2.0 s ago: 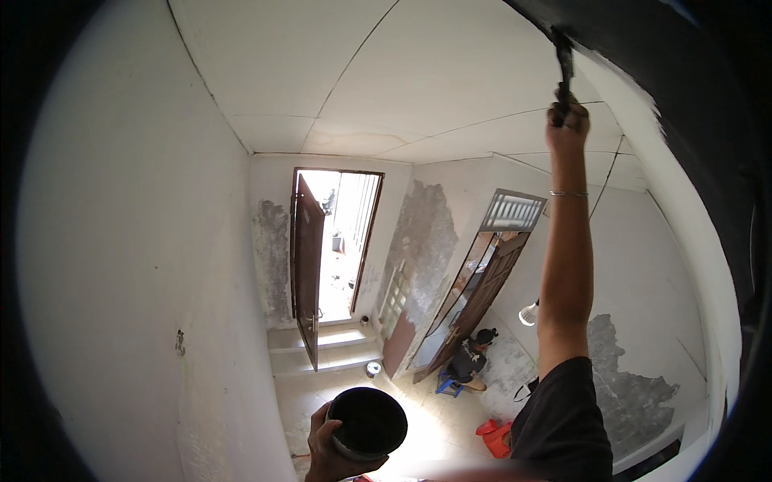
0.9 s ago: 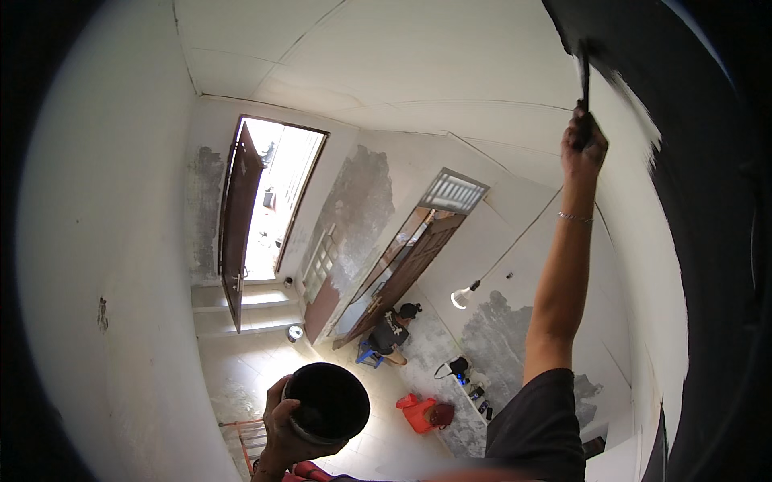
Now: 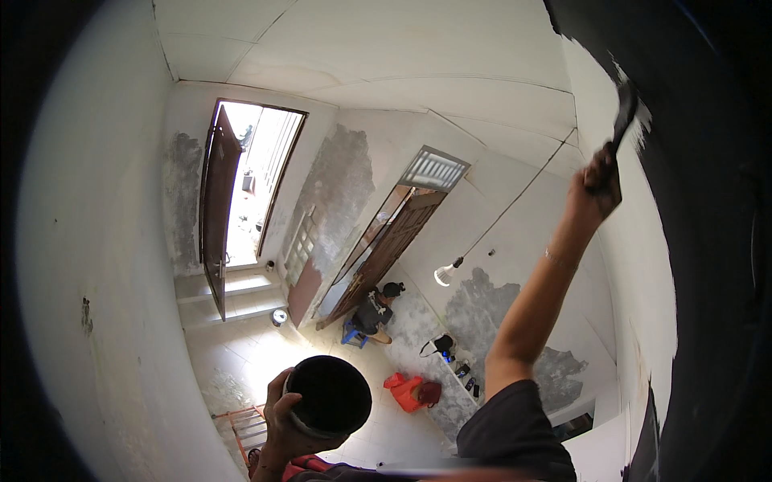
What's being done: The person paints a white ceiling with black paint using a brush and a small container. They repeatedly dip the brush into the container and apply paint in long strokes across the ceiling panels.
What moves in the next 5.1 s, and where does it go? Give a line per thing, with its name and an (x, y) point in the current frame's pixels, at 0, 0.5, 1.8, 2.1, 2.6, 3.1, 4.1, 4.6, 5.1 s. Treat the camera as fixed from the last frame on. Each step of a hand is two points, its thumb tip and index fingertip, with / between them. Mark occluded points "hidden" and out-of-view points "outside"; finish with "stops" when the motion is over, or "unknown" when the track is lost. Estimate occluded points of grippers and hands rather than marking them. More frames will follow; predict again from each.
paintbrush with red-tipped handle: (616, 135) (639, 174) (617, 165) (633, 137) (644, 167) (653, 183) (551, 86) (568, 54) (628, 137)
right hand: (609, 157)/(605, 138) (626, 206)/(627, 178) (612, 190)/(609, 167) (633, 175)/(627, 154) (640, 202)/(637, 184) (648, 223)/(645, 198) (560, 111)/(551, 98) (568, 71)/(559, 62) (628, 173)/(620, 150)

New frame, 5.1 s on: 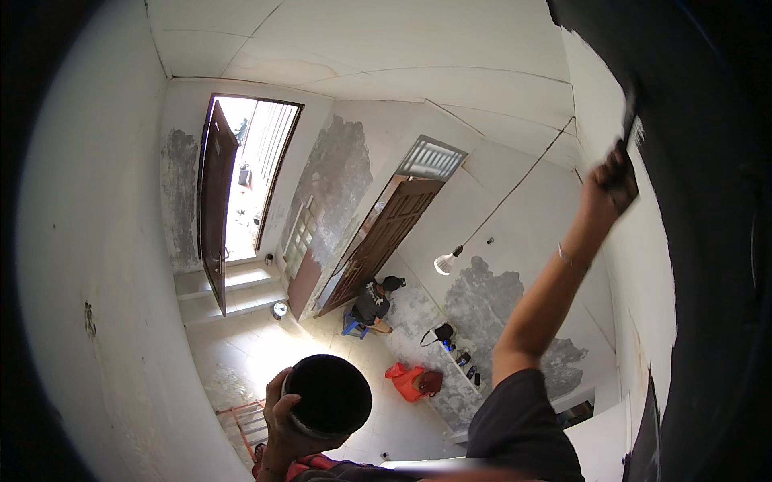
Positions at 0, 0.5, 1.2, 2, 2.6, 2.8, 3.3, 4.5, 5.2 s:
small round paint container: (327, 398) (337, 399) (348, 388) (342, 396) (349, 393) (346, 387) (343, 381) (347, 389) (352, 390)
paintbrush with red-tipped handle: (627, 128) (534, 321) (391, 398) (373, 384) (375, 381) (403, 375) (424, 374) (413, 381) (406, 388)
left hand: (348, 428)/(301, 394) (353, 431)/(313, 395) (363, 416)/(331, 387) (358, 428)/(328, 394) (363, 423)/(333, 389) (363, 419)/(330, 384) (361, 413)/(327, 376) (363, 418)/(327, 388) (364, 419)/(333, 388)
right hand: (627, 164)/(619, 141) (534, 356)/(527, 340) (409, 404)/(418, 392) (365, 379)/(375, 378) (372, 372)/(381, 372) (419, 367)/(421, 362) (463, 368)/(465, 360) (437, 377)/(439, 372) (415, 387)/(418, 384)

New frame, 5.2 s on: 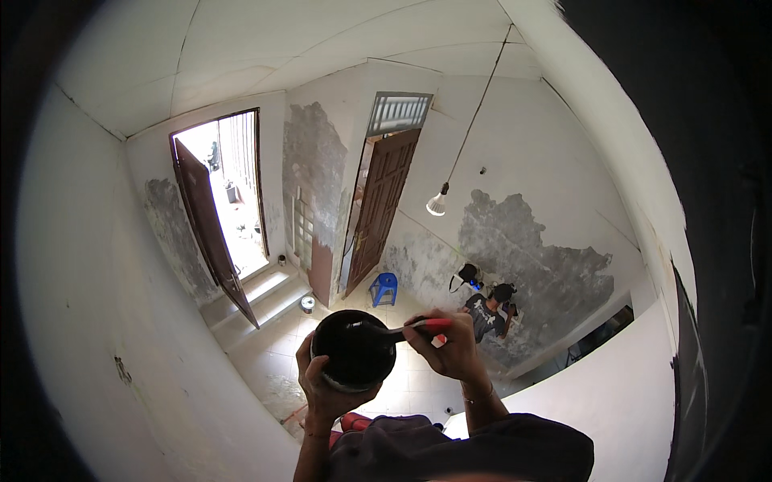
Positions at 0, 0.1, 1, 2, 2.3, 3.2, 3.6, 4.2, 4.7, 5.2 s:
small round paint container: (352, 351) (354, 352) (353, 352) (354, 354) (354, 354) (353, 348) (348, 342) (354, 345) (341, 335) (333, 344)
paintbrush with red-tipped handle: (396, 334) (396, 334) (395, 339) (393, 338) (391, 340) (411, 322) (417, 307) (413, 333) (397, 315) (465, 122)
left hand: (377, 377)/(328, 353) (378, 378)/(329, 353) (378, 380)/(330, 351) (377, 384)/(330, 353) (377, 382)/(330, 353) (379, 375)/(329, 345) (378, 370)/(326, 340) (379, 373)/(329, 341) (366, 359)/(314, 330) (361, 372)/(303, 347)
right hand: (404, 331)/(407, 327) (404, 331)/(408, 328) (399, 335)/(405, 329) (394, 334)/(400, 330) (394, 332)/(400, 328) (435, 305)/(434, 310) (462, 292)/(454, 293) (436, 315)/(435, 314) (464, 320)/(441, 317) (489, 169)/(476, 154)

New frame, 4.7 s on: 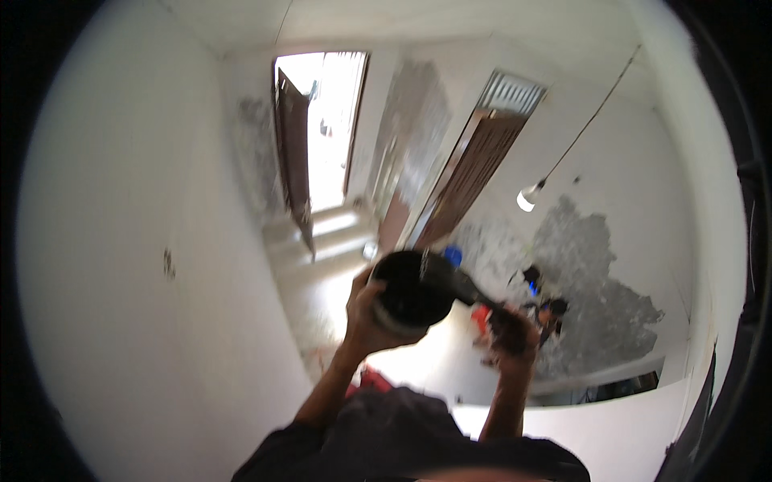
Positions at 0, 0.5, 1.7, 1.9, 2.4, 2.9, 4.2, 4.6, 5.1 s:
small round paint container: (410, 293) (399, 300) (394, 298) (395, 294) (393, 295) (397, 301) (419, 300) (425, 307) (424, 309)
paintbrush with red-tipped handle: (470, 292) (588, 127) (611, 9) outside (600, 0) (628, 30) (634, 17) (689, 123) (704, 141)
left hand: (423, 324)/(388, 280) (414, 336)/(371, 293) (413, 335)/(369, 294) (416, 332)/(371, 292) (414, 332)/(367, 292) (418, 341)/(370, 297) (434, 338)/(394, 292) (437, 347)/(400, 296) (438, 349)/(400, 301)
right hand: (531, 319)/(510, 308) (598, 180)/(591, 162) (607, 27)/(603, 19) (593, 3)/outside (606, 19)/(600, 12) (628, 51)/(621, 40) (645, 44)/(635, 29) (683, 153)/(679, 128) (695, 170)/(693, 143)

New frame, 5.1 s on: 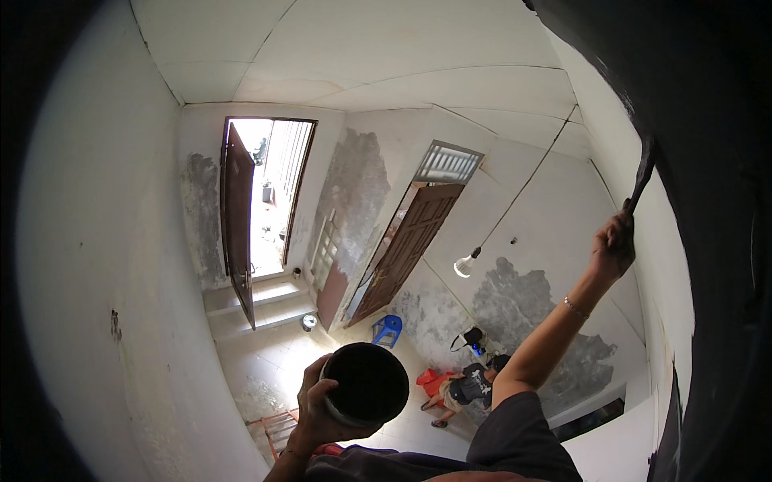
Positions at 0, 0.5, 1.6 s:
paintbrush with red-tipped handle: (638, 190) (609, 114) (614, 122)
right hand: (629, 219)/(627, 195) (612, 143)/(608, 127) (613, 152)/(609, 130)

